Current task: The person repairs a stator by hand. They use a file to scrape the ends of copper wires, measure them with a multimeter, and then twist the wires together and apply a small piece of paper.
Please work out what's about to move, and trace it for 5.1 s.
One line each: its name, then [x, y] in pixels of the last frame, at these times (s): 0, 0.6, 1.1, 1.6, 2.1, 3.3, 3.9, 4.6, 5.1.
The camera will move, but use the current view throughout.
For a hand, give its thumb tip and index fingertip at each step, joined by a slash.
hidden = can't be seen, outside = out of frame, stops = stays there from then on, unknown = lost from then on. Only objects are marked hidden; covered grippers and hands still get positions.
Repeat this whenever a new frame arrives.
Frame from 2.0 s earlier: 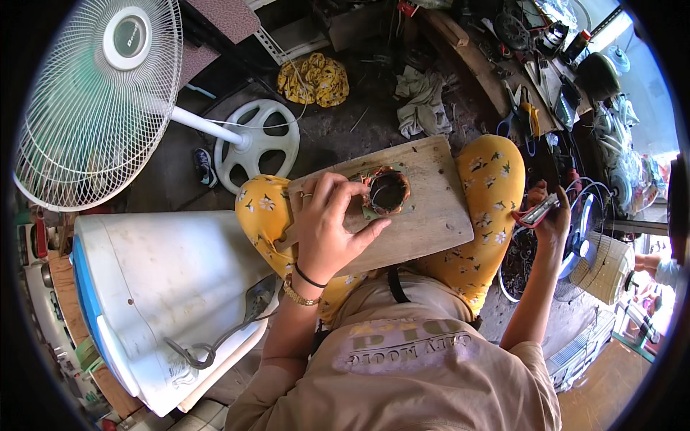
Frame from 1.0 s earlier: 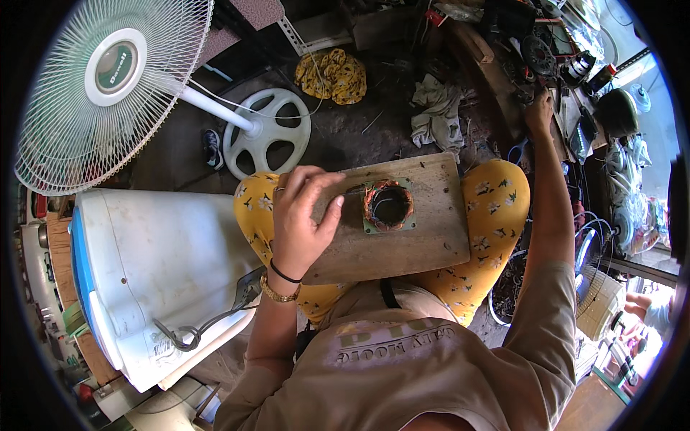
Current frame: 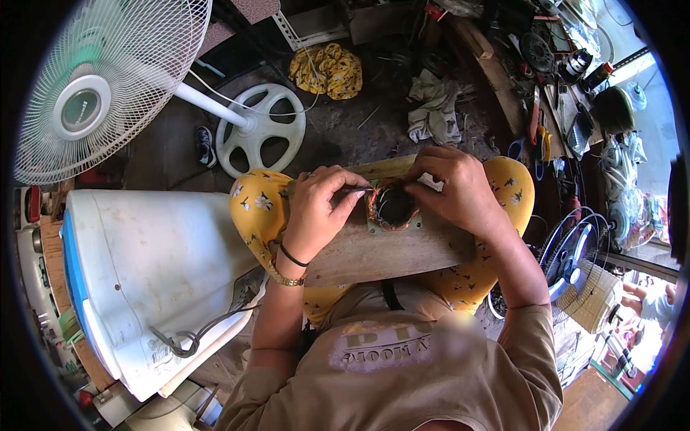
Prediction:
yellow-handled pliers: [543, 138] [543, 138] [543, 138] [543, 138] [543, 138] [539, 133] [558, 160] [431, 203] [430, 202]
left hand: [353, 193]/[355, 184] [351, 186]/[358, 173] [337, 183]/[347, 173] [342, 193]/[349, 179] [388, 201]/[379, 187] [371, 183]/[366, 179] [378, 185]/[374, 183] stops
right hand: [413, 189]/[417, 178] [414, 187]/[414, 174] [400, 199]/[399, 187] [410, 193]/[412, 173] [411, 177]/[415, 168] [531, 134]/[539, 138] [542, 175]/[548, 158] [449, 229]/[442, 208] [441, 230]/[436, 207]

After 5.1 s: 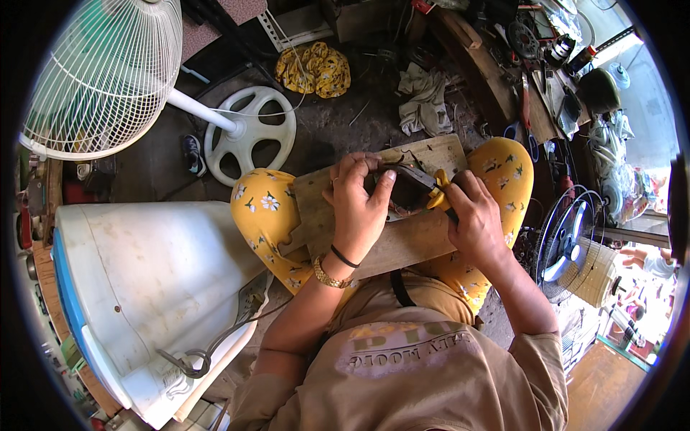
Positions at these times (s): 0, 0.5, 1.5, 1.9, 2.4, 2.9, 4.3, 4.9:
yellow-handled pliers: [437, 190] [440, 189] [443, 180] [442, 177] [439, 178] [437, 185] [549, 121] [540, 121]
right hand: [451, 216]/[446, 193] [451, 216]/[448, 190] [453, 206]/[448, 180] [450, 199]/[448, 174] [455, 200]/[447, 176] [449, 209]/[446, 186] [538, 129]/[544, 123] [453, 142]/[450, 118]

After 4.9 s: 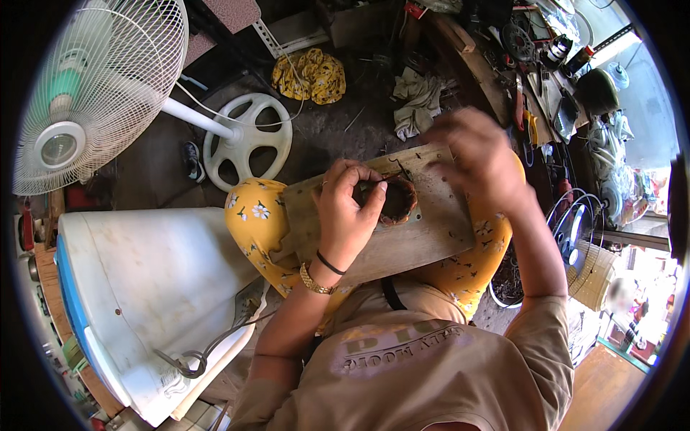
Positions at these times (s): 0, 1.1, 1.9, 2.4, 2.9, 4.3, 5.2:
left hand: [377, 184]/[371, 180] [381, 180]/[373, 178] [377, 185]/[373, 181] [369, 179]/[361, 169] stops
right hand: [442, 149]/[439, 126] [406, 183]/[410, 176] [542, 152]/[550, 140] [400, 181]/[395, 169] [392, 177]/[393, 168] [385, 177]/[387, 168] [389, 157]/[388, 148]

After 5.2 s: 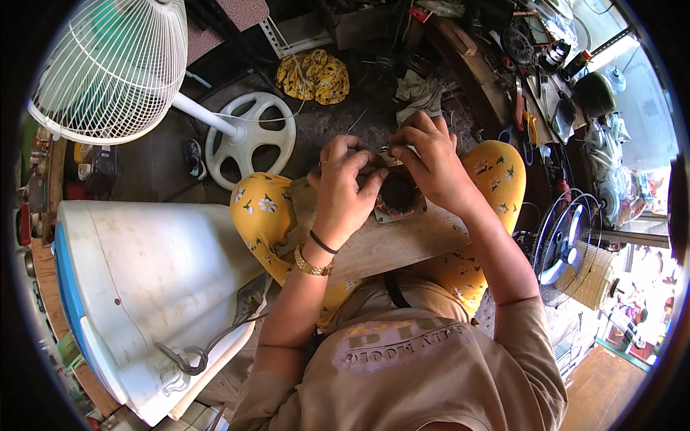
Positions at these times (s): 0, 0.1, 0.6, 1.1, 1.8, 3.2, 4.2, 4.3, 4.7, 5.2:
flat metal scraping blade with dark handle: hidden hidden hidden hidden hidden hidden [550, 76] [536, 76] [401, 151] [398, 156]
left hand: [378, 173]/[371, 165] [378, 174]/[372, 165] [381, 169]/[371, 160] [382, 170]/[375, 161] [378, 170]/[372, 164] [384, 167]/[377, 165] [386, 169]/[384, 159] [378, 168]/[373, 156] [384, 165]/[370, 147] [387, 167]/[372, 152]
right hand: [394, 152]/[394, 144] [395, 152]/[394, 144] [390, 161]/[391, 149] [396, 157]/[396, 148] [406, 165]/[405, 155] [405, 159]/[411, 142] [538, 88]/[541, 79] [523, 89]/[521, 72] [397, 165]/[402, 147] [399, 166]/[396, 145]

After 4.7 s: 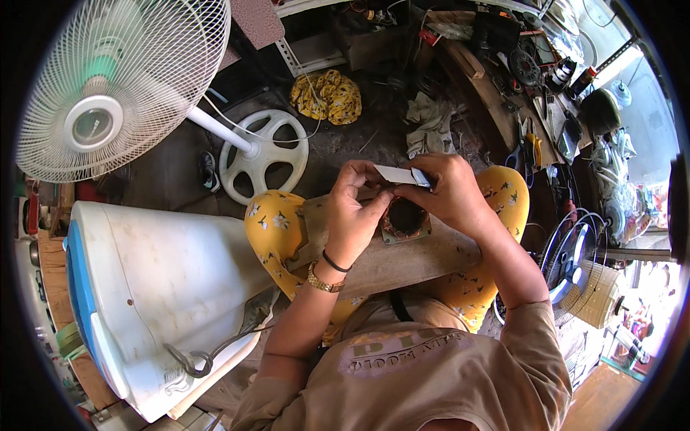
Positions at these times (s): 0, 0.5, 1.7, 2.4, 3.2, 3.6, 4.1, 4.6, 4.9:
flat metal scraping blade with dark handle: [408, 177] [405, 181] [403, 190] [400, 190] [444, 148] [402, 182] [410, 157] [397, 190] [397, 191]
left hand: [392, 189]/[379, 172] [394, 191]/[381, 177] [386, 197]/[371, 182] [386, 193]/[364, 180] [399, 192]/[369, 180] [399, 193]/[383, 179] [395, 194]/[388, 191] stops
right hand: [403, 190]/[409, 172] [406, 190]/[403, 170] [416, 209]/[403, 178] [414, 207]/[402, 182] [441, 168]/[441, 145] [413, 191]/[403, 171] [416, 185]/[418, 153] [411, 204]/[408, 182] [414, 204]/[408, 184]

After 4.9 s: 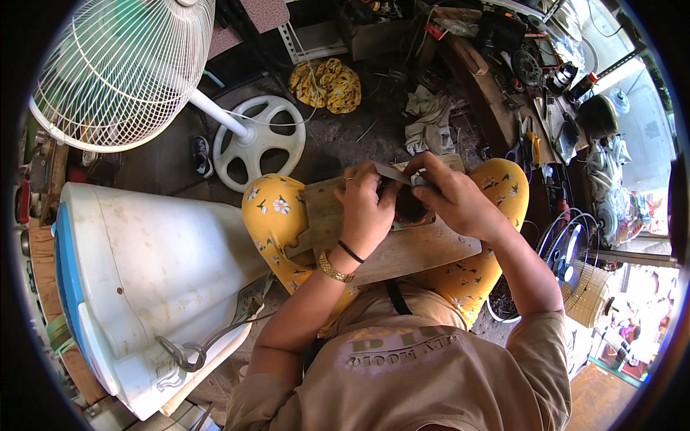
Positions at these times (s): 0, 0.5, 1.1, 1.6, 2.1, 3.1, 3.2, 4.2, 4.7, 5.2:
flat metal scraping blade with dark handle: [403, 178] [408, 176] [432, 142] [405, 182] [399, 184] [404, 169] [403, 169] [410, 163] [427, 163] [406, 177]
right hand: [419, 192]/[414, 171] [421, 192]/[419, 168] [446, 158]/[439, 133] [416, 190]/[406, 163] [414, 191]/[404, 165] [405, 178]/[407, 158] [404, 177]/[407, 158] [406, 173]/[412, 153] [435, 174]/[431, 153] [411, 184]/[415, 164]

